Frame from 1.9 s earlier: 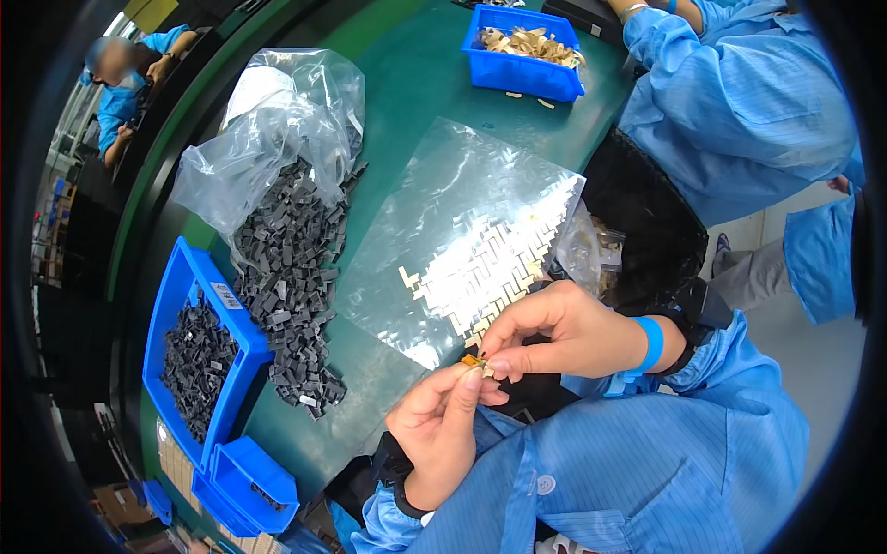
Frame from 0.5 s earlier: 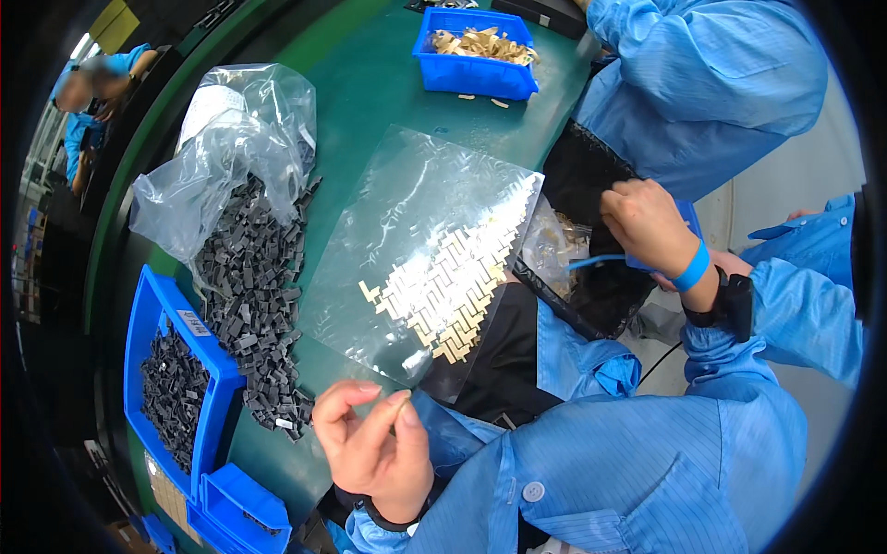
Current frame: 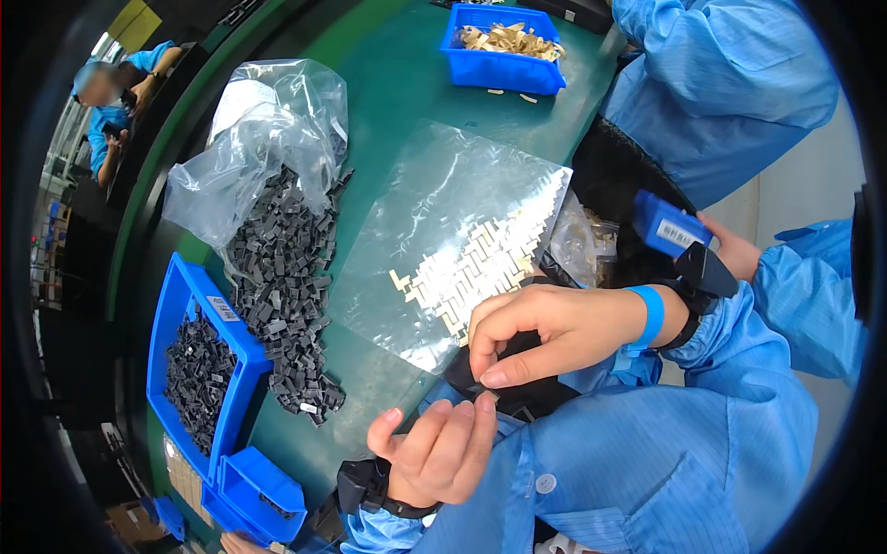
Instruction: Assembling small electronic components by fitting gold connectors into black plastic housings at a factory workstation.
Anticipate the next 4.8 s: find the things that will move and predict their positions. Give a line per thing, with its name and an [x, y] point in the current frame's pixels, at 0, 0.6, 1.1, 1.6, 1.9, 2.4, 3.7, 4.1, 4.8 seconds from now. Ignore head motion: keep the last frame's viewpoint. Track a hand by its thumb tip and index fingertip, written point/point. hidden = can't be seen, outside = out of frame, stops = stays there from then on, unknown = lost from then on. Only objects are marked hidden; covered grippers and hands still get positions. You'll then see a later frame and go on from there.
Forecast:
gold-backed black adhesive strip: [486, 392] hidden hidden hidden hidden [441, 351] hidden hidden hidden
small black plastic housing: hidden hidden hidden [436, 366] [453, 387] [441, 363] [440, 372] [438, 375] [438, 381]
left hand: [469, 416]/[486, 408] [360, 355]/[341, 339] [289, 342]/[282, 334] [415, 388]/[407, 336] [440, 400]/[434, 376] [430, 399]/[418, 368] [428, 393]/[419, 365] [423, 395]/[420, 372] [443, 398]/[422, 364]

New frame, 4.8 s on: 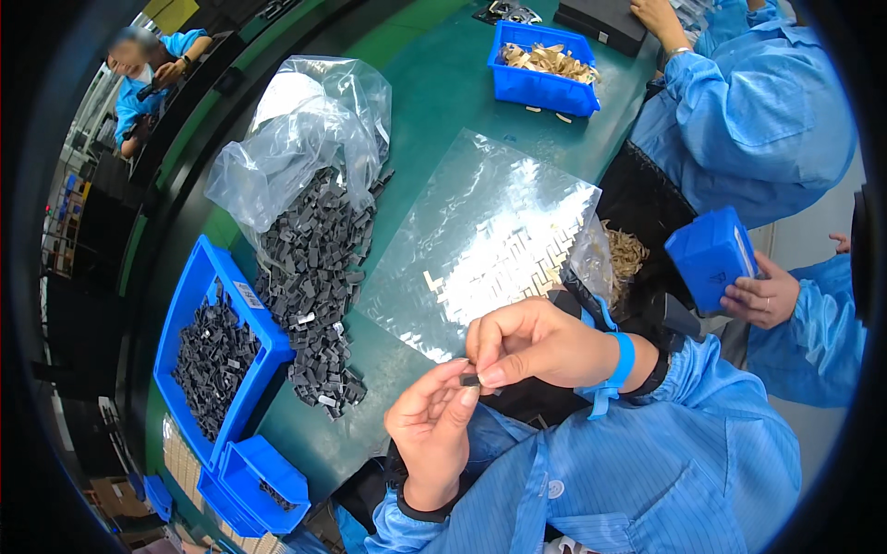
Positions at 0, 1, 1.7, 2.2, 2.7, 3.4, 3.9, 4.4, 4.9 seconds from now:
small black plastic housing: [470, 379] [507, 395] hidden hidden hidden hidden hidden hidden hidden
gold-backed black adhesive strip: [431, 283] [431, 283] [431, 283] [431, 283] hidden hidden [478, 383] [475, 376] [468, 364]
left hand: [471, 397]/[454, 363] [486, 414]/[502, 395] [424, 412]/[360, 358] [440, 307]/[420, 288] [444, 305]/[422, 278] [392, 342]/[316, 324] [474, 399]/[490, 388] [477, 391]/[481, 380] [468, 382]/[479, 372]
right hand: [493, 387]/[492, 378] [478, 346]/[492, 340] [460, 276]/[459, 269] [460, 285]/[454, 271] unknown

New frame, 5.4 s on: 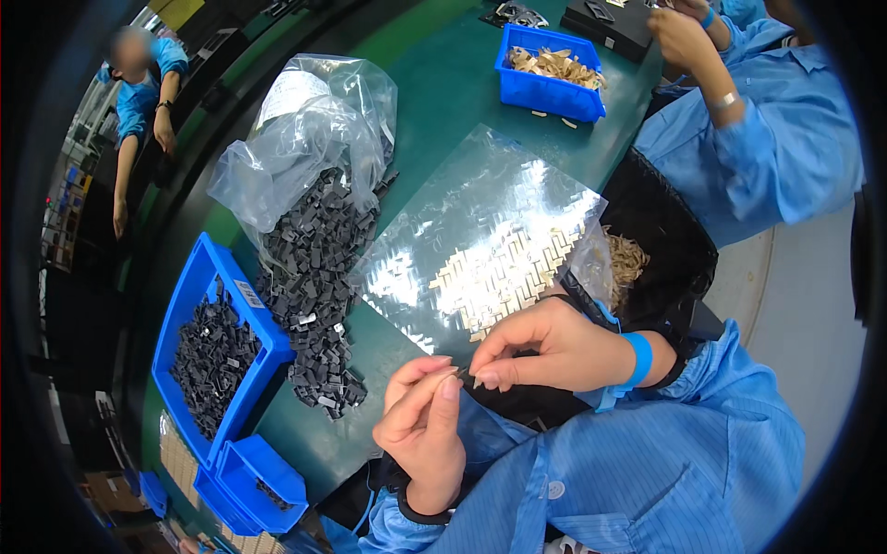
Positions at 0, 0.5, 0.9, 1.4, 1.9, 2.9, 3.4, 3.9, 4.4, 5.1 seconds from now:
gold-backed black adhesive strip: [463, 373] [474, 372] [452, 391] [491, 395] [488, 368] [480, 300] [454, 357] [452, 362] hidden hidden
small black plastic housing: hidden hidden hidden hidden hidden [403, 342] [464, 388] [455, 371] stops
left hand: [455, 386]/[453, 372] [463, 386]/[477, 371] [450, 405]/[437, 391] [478, 420]/[497, 420] [486, 396]/[474, 373] [401, 366]/[386, 332] [456, 402]/[456, 373] [444, 393]/[440, 366] unknown
right hand: [492, 382]/[481, 381] [495, 380]/[482, 375] [649, 244]/[652, 242] [505, 393]/[503, 387] [487, 344]/[489, 340] [492, 310]/[486, 312] [479, 365]/[474, 364] [462, 387]/[458, 385] [453, 394]/[452, 391] [454, 405]/[452, 399]

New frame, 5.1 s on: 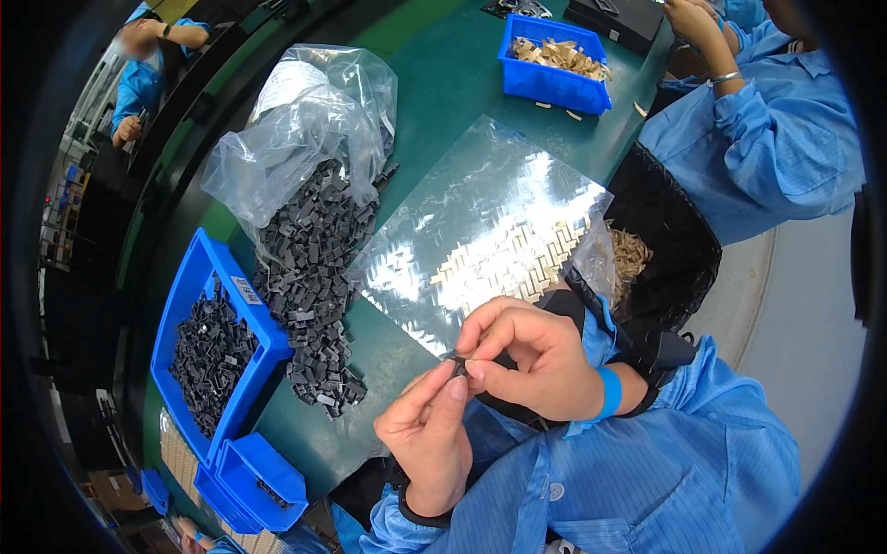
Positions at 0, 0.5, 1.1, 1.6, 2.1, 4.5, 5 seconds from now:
small black plastic housing: [459, 367] [460, 374] [463, 380] [468, 378] [474, 383] hidden hidden
left hand: [457, 390]/[448, 364] [447, 393]/[443, 377] [451, 400]/[441, 379] [478, 395]/[457, 351] [460, 398]/[465, 371] [482, 414]/[489, 393] [484, 400]/[484, 388]
right hand: [456, 404]/[454, 398] [450, 424]/[449, 416] [459, 406]/[457, 396] [480, 388]/[491, 383] [471, 372]/[490, 375] [492, 350]/[493, 351] [491, 354]/[488, 353]

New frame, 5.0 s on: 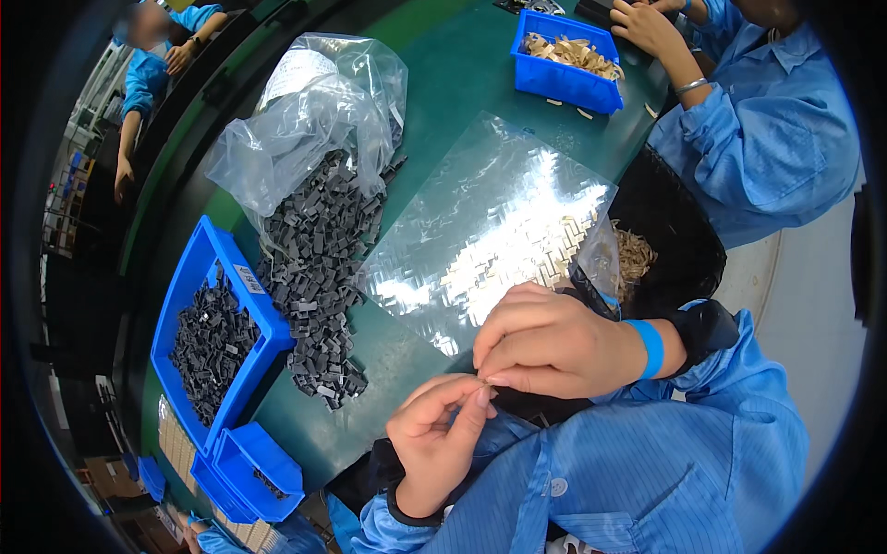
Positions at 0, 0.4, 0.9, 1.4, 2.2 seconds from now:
gold-backed black adhesive strip: [486, 384] [472, 373] [470, 373] [461, 373] [446, 388]
left hand: [485, 397]/[486, 385] [461, 388]/[466, 376] [460, 384]/[456, 372] [467, 388]/[461, 376] [450, 398]/[439, 387]
right hand: [494, 350]/[491, 349] [500, 377]/[490, 371] [493, 383]/[484, 377] [484, 387]/[461, 382] [647, 249]/[657, 248]

